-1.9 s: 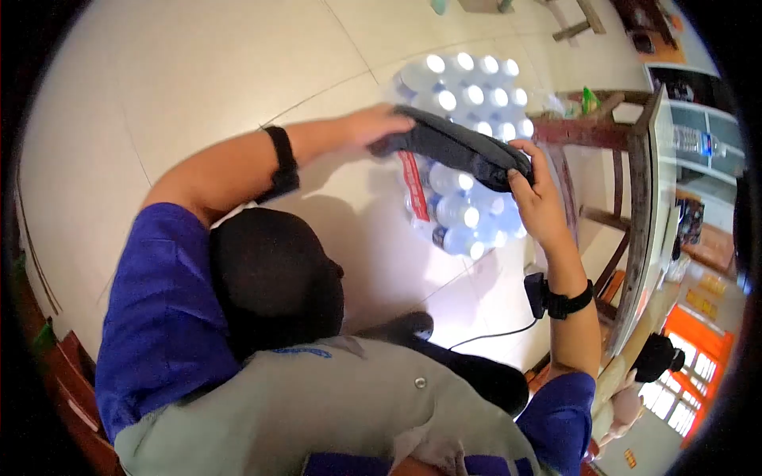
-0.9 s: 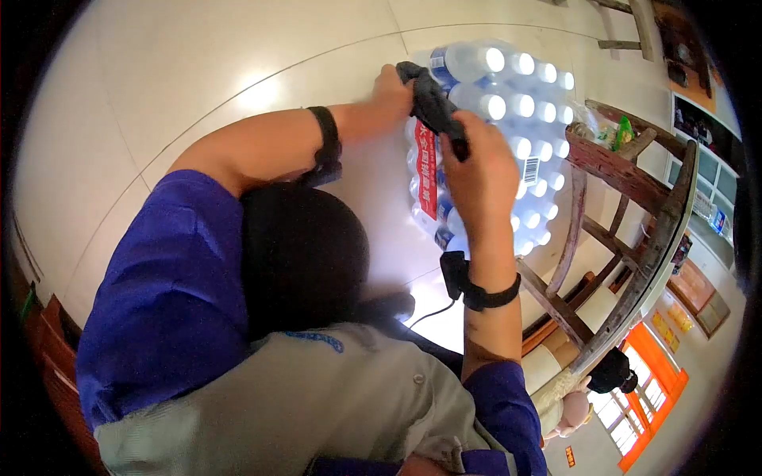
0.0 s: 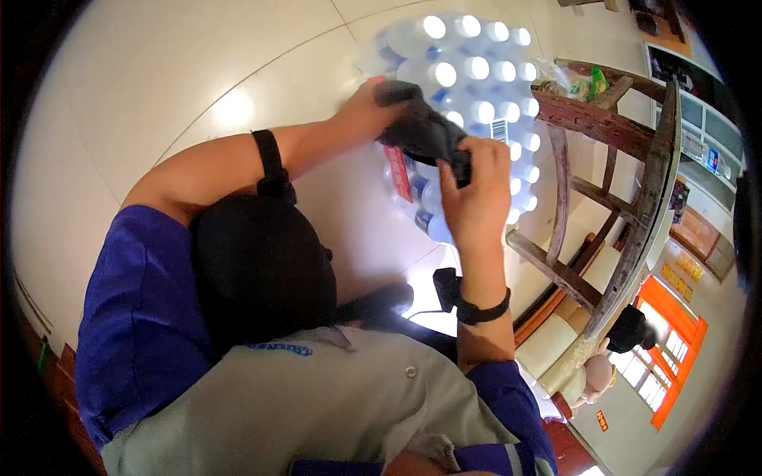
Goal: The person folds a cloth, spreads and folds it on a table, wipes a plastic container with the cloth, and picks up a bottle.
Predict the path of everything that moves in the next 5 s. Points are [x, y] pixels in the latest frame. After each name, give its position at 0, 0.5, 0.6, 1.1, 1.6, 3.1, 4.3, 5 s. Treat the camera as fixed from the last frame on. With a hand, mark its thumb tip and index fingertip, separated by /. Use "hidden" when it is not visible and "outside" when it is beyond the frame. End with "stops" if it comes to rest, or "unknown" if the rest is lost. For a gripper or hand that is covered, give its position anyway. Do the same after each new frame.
red and gray cleaning cloth: [425, 131] [406, 168] [434, 174] [406, 165] [412, 206] [451, 150] [460, 4] [360, 16]
left hand: [414, 106]/[416, 104] [405, 147]/[410, 150] [410, 149]/[414, 155] [417, 155]/[417, 161] [412, 191]/[418, 189] [425, 113]/[430, 94] outside outside
right hand: [447, 165]/[463, 143] [423, 196]/[430, 179] [462, 198]/[475, 184] [388, 212]/[392, 195] [429, 236]/[433, 223] [488, 209]/[507, 200] [519, 29]/[519, 13] [386, 32]/[379, 7]

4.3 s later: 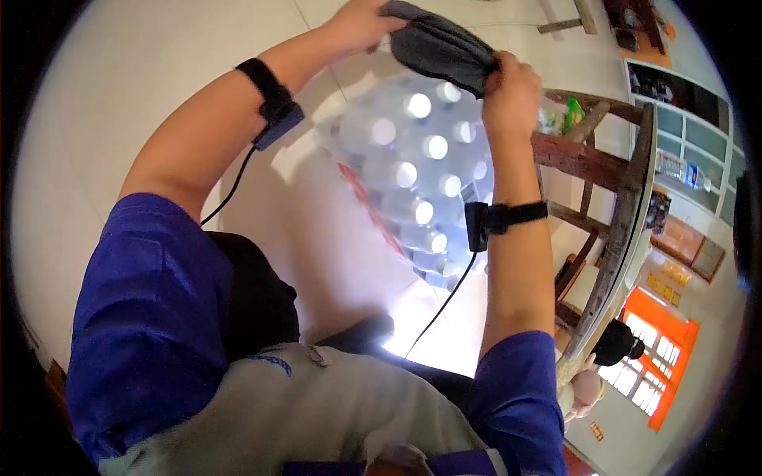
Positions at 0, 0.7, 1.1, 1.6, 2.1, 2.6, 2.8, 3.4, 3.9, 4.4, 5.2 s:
red and gray cleaning cloth: [441, 50] [342, 68] [435, 99] [442, 107] [346, 113] [436, 122] [408, 93] [453, 110] [413, 82] [440, 153] [465, 119]
left hand: [397, 29]/[393, 23] [319, 44]/[344, 33] [390, 88]/[410, 88] [414, 86]/[420, 86] [342, 108]/[341, 106] [448, 97]/[452, 74] [389, 83]/[392, 74] [466, 90]/[478, 72] [399, 75]/[398, 71] [441, 125]/[445, 114] [437, 111]/[448, 103]
right hand: [497, 74]/[498, 58] [366, 94]/[360, 69] [466, 124]/[474, 103] [470, 132]/[479, 99] [360, 116]/[356, 99] [455, 157]/[466, 128] [431, 102]/[434, 76] [467, 137]/[479, 114] [443, 95]/[444, 80] [451, 197]/[458, 177] [464, 153]/[473, 139]

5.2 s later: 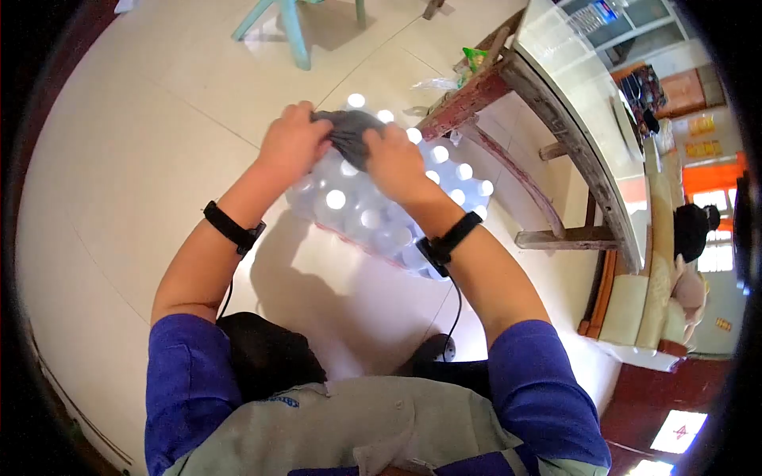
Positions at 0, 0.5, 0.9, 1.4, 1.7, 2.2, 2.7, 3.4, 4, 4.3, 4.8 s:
red and gray cleaning cloth: [349, 133] [445, 209] [443, 206] hidden hidden hidden hidden hidden hidden hidden hidden
left hand: [321, 143]/[325, 132] [427, 235]/[435, 215] [433, 219]/[434, 212] unknown
right hand: [372, 156]/[372, 142] [457, 235]/[453, 218] [451, 225]/[452, 221] unknown

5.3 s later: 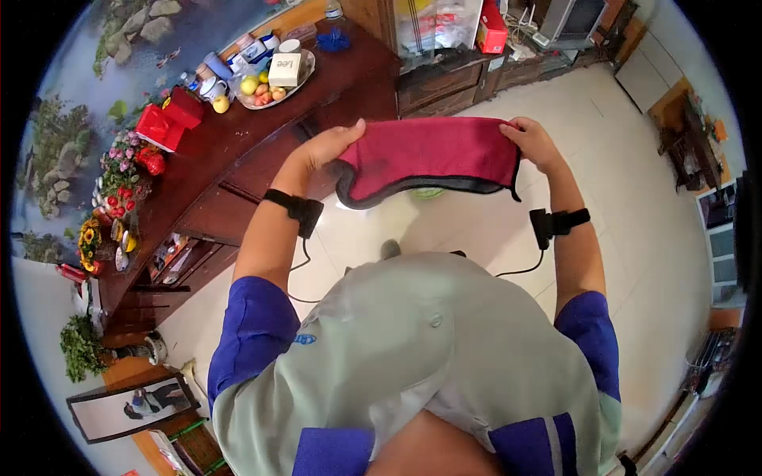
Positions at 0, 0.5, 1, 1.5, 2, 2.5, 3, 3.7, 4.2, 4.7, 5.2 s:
red and gray cleaning cloth: [429, 155] [356, 89] [339, 55] [348, 58] [355, 57] [355, 57] [323, 77] [355, 65] [324, 78] [373, 56] [368, 54]
left hand: [368, 120]/[377, 144] [351, 80]/[361, 88] [327, 55]/[336, 50] [330, 59]/[318, 56] [352, 72]/[344, 60] [352, 71]/[344, 60] [330, 92]/[315, 86] [350, 84]/[344, 71] [325, 101]/[317, 93] [367, 71]/[367, 62] [362, 71]/[360, 63]
right hand: [503, 126]/[505, 134] [337, 114]/[341, 98] [361, 46]/[366, 36] [357, 46]/[362, 40] [352, 68]/[347, 59] [355, 69]/[347, 58] [326, 87]/[317, 81] [356, 79]/[348, 70] [338, 86]/[321, 83] [378, 65]/[377, 53] [368, 67]/[364, 52]

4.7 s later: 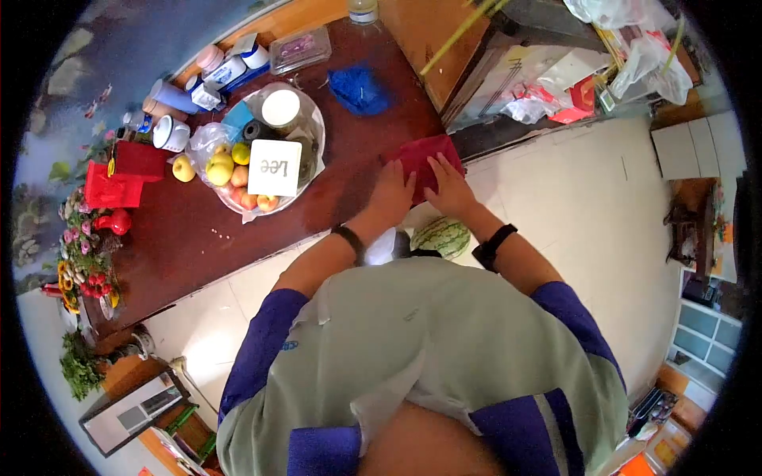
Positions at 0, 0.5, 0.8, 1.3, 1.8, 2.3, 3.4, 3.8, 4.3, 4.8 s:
red and gray cleaning cloth: [423, 164] [415, 151] [401, 120] [395, 105] [394, 169] [321, 208] [315, 219] [277, 237] [347, 201] [400, 182]
left hand: [408, 194]/[410, 170] [399, 190]/[398, 165] [395, 153]/[391, 131] [388, 133]/[385, 114] [383, 203]/[377, 182] [319, 241]/[310, 225] [304, 249]/[303, 232] [267, 266]/[267, 251] [341, 237]/[337, 222] [389, 224]/[386, 203]
right hand: [427, 190]/[429, 160] [409, 177]/[408, 145] [399, 142]/[397, 111] unknown

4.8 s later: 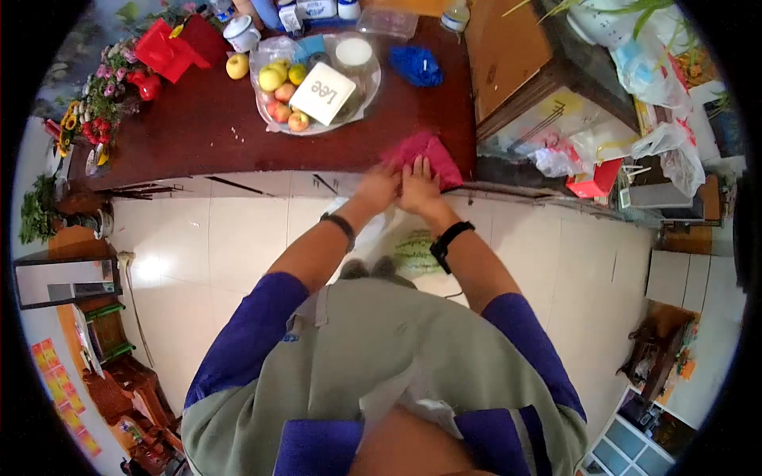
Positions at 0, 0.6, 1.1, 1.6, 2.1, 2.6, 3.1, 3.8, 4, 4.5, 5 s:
red and gray cleaning cloth: [421, 159] [418, 154] [425, 117] [421, 114] [436, 116] [442, 119] [445, 123] [440, 106] [444, 100] [455, 136] [359, 140]
crumpled blue cloth: [416, 65] [416, 65] [416, 65] [416, 65] [416, 65] [416, 65] [416, 65] [418, 60] [415, 63] [419, 86] [354, 94]
left hand: [394, 191]/[400, 173] [395, 175]/[400, 165] [384, 137]/[391, 117] [389, 134]/[400, 118] [414, 132]/[412, 131] [412, 138]/[412, 133] [416, 146]/[417, 143] [416, 72]/[430, 60] [413, 81]/[419, 75] [411, 110]/[420, 104] [334, 122]/[330, 113]
right hand: [404, 193]/[409, 166] [408, 184]/[410, 162] [406, 127]/[407, 117] [447, 107]/[451, 96] [421, 135]/[427, 115] [424, 132]/[429, 115] [431, 141]/[430, 119] [431, 118]/[424, 103] [433, 111]/[427, 98] [423, 136]/[426, 125] [358, 131]/[349, 95]

